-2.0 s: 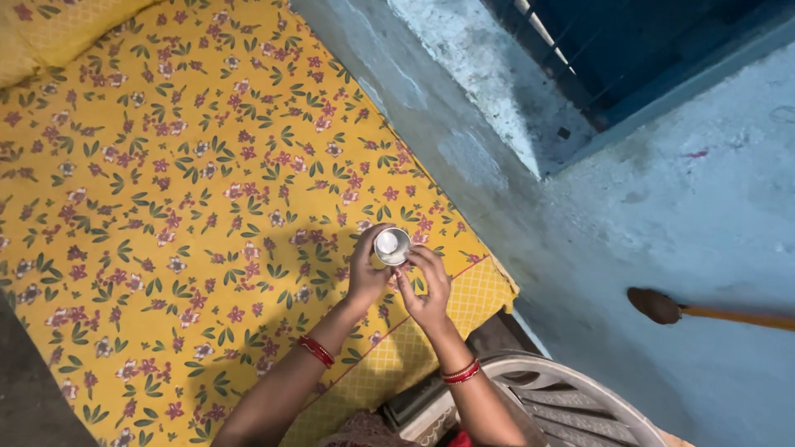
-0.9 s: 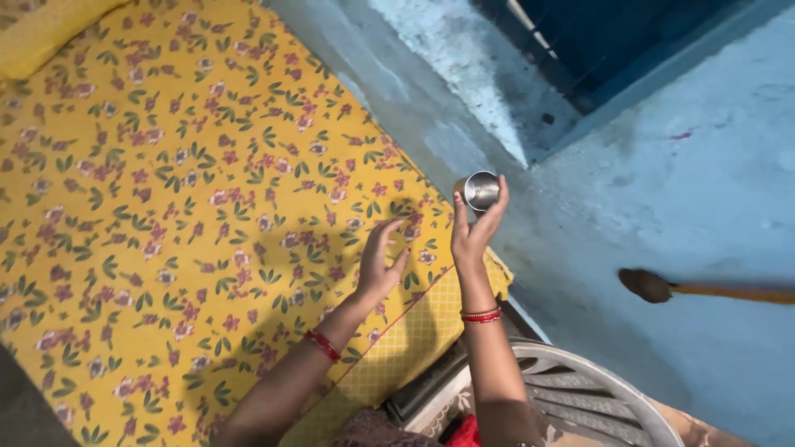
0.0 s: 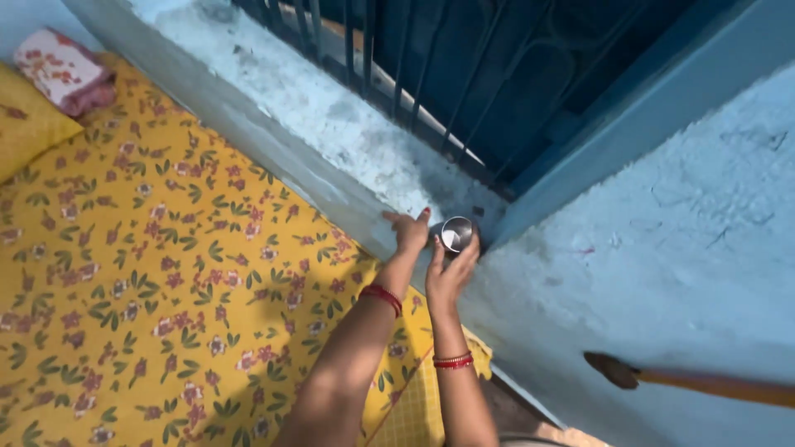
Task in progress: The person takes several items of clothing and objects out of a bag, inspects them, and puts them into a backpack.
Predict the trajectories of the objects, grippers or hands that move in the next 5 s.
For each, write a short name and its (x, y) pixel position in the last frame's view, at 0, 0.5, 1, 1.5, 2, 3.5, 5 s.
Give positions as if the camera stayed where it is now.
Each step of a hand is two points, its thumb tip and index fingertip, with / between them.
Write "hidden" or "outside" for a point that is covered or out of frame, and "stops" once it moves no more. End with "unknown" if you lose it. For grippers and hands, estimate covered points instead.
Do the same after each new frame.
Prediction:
small steel cup: (456, 235) (485, 239) (485, 239) (485, 239) (485, 239) hidden hidden
left hand: (430, 206)/(383, 211) (425, 213)/(378, 220) (437, 206)/(390, 214) (297, 445)/(284, 422) outside outside outside
right hand: (439, 238)/(476, 227) (441, 242)/(489, 235) (400, 347)/(428, 315) (376, 431)/(373, 414) outside outside unknown

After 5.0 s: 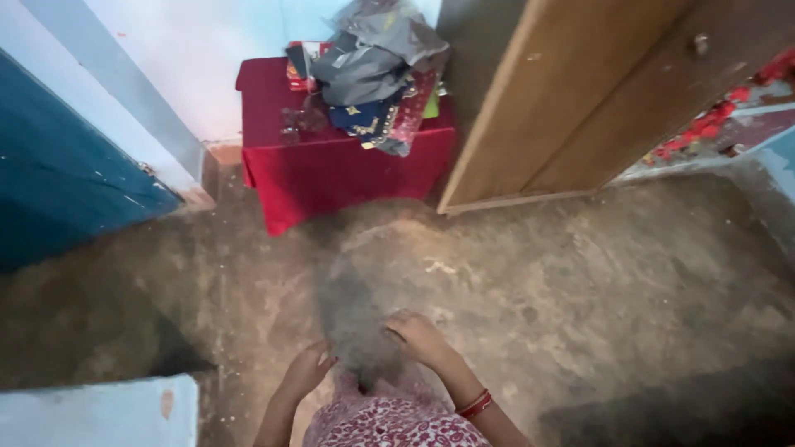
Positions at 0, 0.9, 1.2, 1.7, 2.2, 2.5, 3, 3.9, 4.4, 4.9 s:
dark maroon patterned rag: (303, 120) (303, 120) (303, 120) (280, 133) (276, 106) (245, 113) (240, 111) (300, 130) stops
red Challenge box: (304, 65) (304, 65) (304, 65) (304, 65) (304, 65) (304, 65) (304, 65) (319, 73) stops
left hand: (336, 356)/(333, 341) (268, 208)/(267, 202) (263, 174)/(268, 170) (242, 123)/(250, 118) (240, 110)/(247, 108) (241, 98)/(246, 92) (246, 90)/(251, 90) (306, 109)/(306, 113) stops
right hand: (391, 334)/(385, 325) (301, 163)/(296, 153) (291, 149)/(294, 129) (274, 149)/(276, 137) (272, 124)/(279, 105) (249, 133)/(239, 120) (242, 123)/(235, 113) (296, 147)/(308, 131) stops

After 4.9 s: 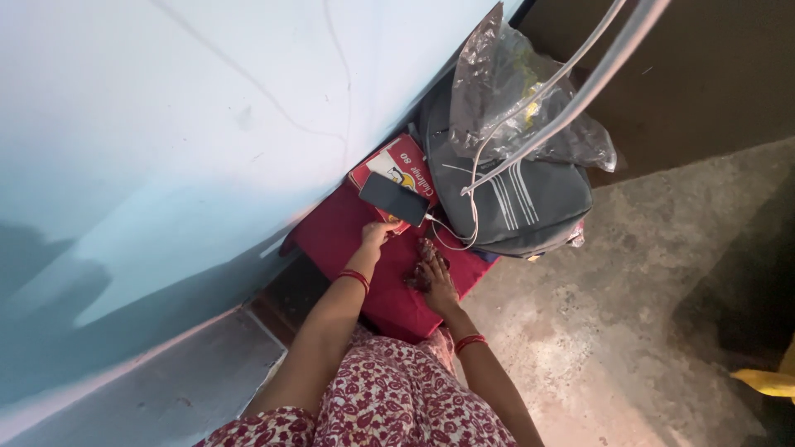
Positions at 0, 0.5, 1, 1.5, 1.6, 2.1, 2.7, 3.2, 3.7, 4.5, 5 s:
dark maroon patterned rag: (425, 269) (425, 271) (420, 271) (417, 274) (417, 275) (419, 270) (389, 265) (358, 237) (410, 285) (417, 273) (376, 313)
red Challenge box: (394, 181) (382, 195) (354, 217) stops
black smartphone: (394, 199) (375, 216) (347, 237) (346, 239) (348, 239) (349, 213) (343, 190) (337, 198) stops
white charging cable: (461, 248) (461, 248) (461, 248) (461, 248) (461, 248) (432, 192) (411, 145) (411, 148) (411, 148) (388, 159) (383, 168)
left hand: (398, 221)/(391, 221) (379, 239)/(377, 232) (355, 258)/(351, 253) (348, 249)/(337, 209) (349, 251)/(354, 209) (357, 226)/(347, 190) (357, 205)/(333, 173) (341, 218)/(328, 200) (371, 241)/(365, 222) (345, 217)/(343, 216) (334, 233)/(321, 210)
right hand: (425, 289)/(422, 259) (425, 288)/(423, 259) (422, 288)/(421, 259) (418, 293)/(417, 263) (418, 293)/(418, 263) (420, 292)/(419, 262) (397, 281)/(389, 258) (357, 254)/(359, 219) (414, 289)/(404, 279) (426, 295)/(422, 263) (376, 314)/(366, 303)

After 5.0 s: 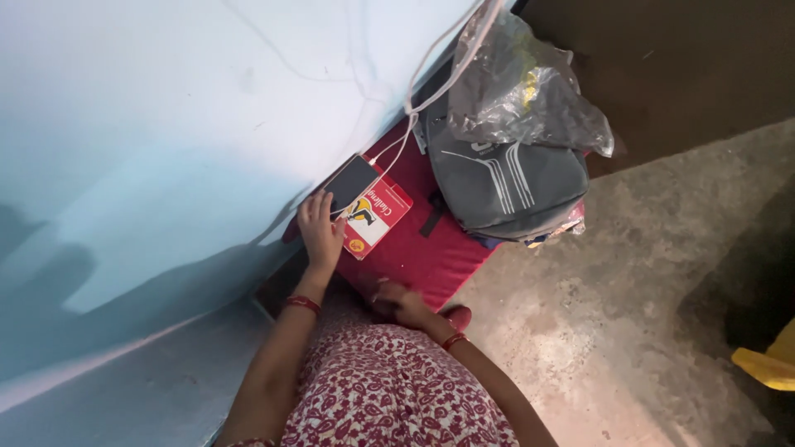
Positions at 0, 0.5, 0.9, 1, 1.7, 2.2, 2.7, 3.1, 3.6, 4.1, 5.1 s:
dark maroon patterned rag: (386, 302) (413, 289) (461, 260) (428, 280) (487, 267) (473, 279) (448, 270) (473, 287) stops
clear and brown plastic bag: (523, 87) (523, 87) (523, 87) (523, 87) (523, 87) (523, 87) (523, 87) (523, 87) (523, 82) (527, 206) (528, 216)
left hand: (346, 221)/(333, 197) (395, 276)/(405, 253) (391, 327)/(403, 314) (397, 335)/(403, 331) (392, 305)/(404, 276) (387, 297)/(403, 273) (393, 263)/(395, 251) (408, 265)/(396, 247) (405, 257)/(402, 246) (391, 197)/(417, 204) (450, 203)/(448, 201)
right hand: (386, 303)/(376, 292) (421, 309)/(410, 297) (449, 280)/(443, 264) (426, 296)/(419, 287) (482, 279)/(488, 258) (457, 285)/(460, 266) (439, 287)/(432, 258) (480, 220)/(489, 203) (519, 146)/(517, 129) (565, 224)/(577, 204) (568, 237)/(569, 235)

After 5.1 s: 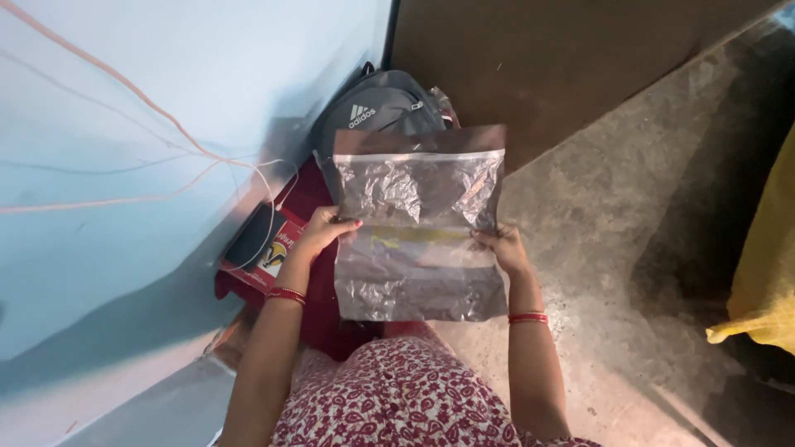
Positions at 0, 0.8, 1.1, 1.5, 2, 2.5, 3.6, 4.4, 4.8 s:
clear and brown plastic bag: (420, 226) (415, 210) (410, 224) (399, 247) (399, 256) (395, 242) (347, 304) (348, 287) (342, 299)
gray Adidas backpack: (376, 124) (376, 124) (376, 124) (376, 124) (376, 124) (376, 124) (376, 124) (387, 147) (381, 146)
left hand: (359, 225)/(358, 224) (367, 272)/(375, 262) (376, 297)/(382, 283) (362, 252)/(365, 240) (364, 260)/(368, 249) (355, 263)/(362, 259) (345, 308)/(321, 295) (345, 289)/(305, 273) (373, 302)/(352, 276)
right hand: (475, 234)/(476, 233) (464, 230)/(468, 213) (432, 240)/(441, 232) (422, 266)/(424, 245) (425, 265)/(425, 249) (464, 237)/(435, 234) (402, 248)/(404, 237) (439, 190)/(465, 161) (442, 207)/(452, 181)

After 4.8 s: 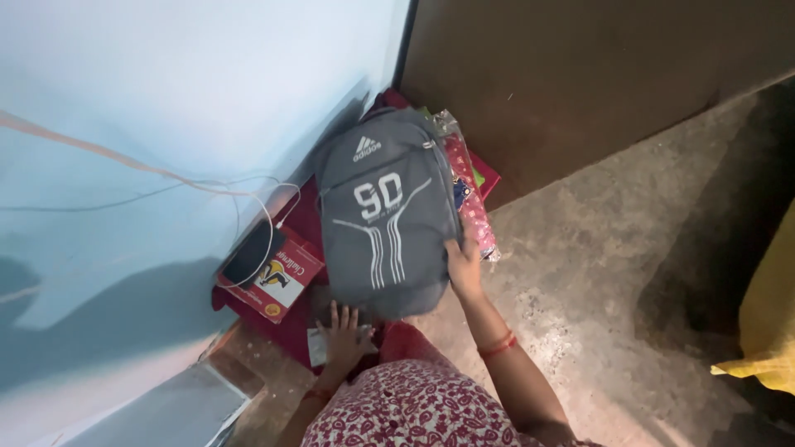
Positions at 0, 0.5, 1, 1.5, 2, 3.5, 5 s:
gray Adidas backpack: (385, 209) (388, 237) (381, 237) (393, 254) (419, 298) (552, 424) (770, 337)
left hand: (372, 328)/(353, 299) (341, 303)/(338, 290) (341, 293)/(332, 288) (324, 290)/(333, 288) (323, 295)/(333, 285) (486, 370)/(481, 317) (674, 338)/(688, 318)
right hand: (448, 240)/(460, 213) (455, 283)/(468, 259) (408, 210)/(449, 177) (440, 239)/(446, 225) (477, 315)/(487, 307) (560, 431)/(566, 418) (714, 302)/(728, 287)

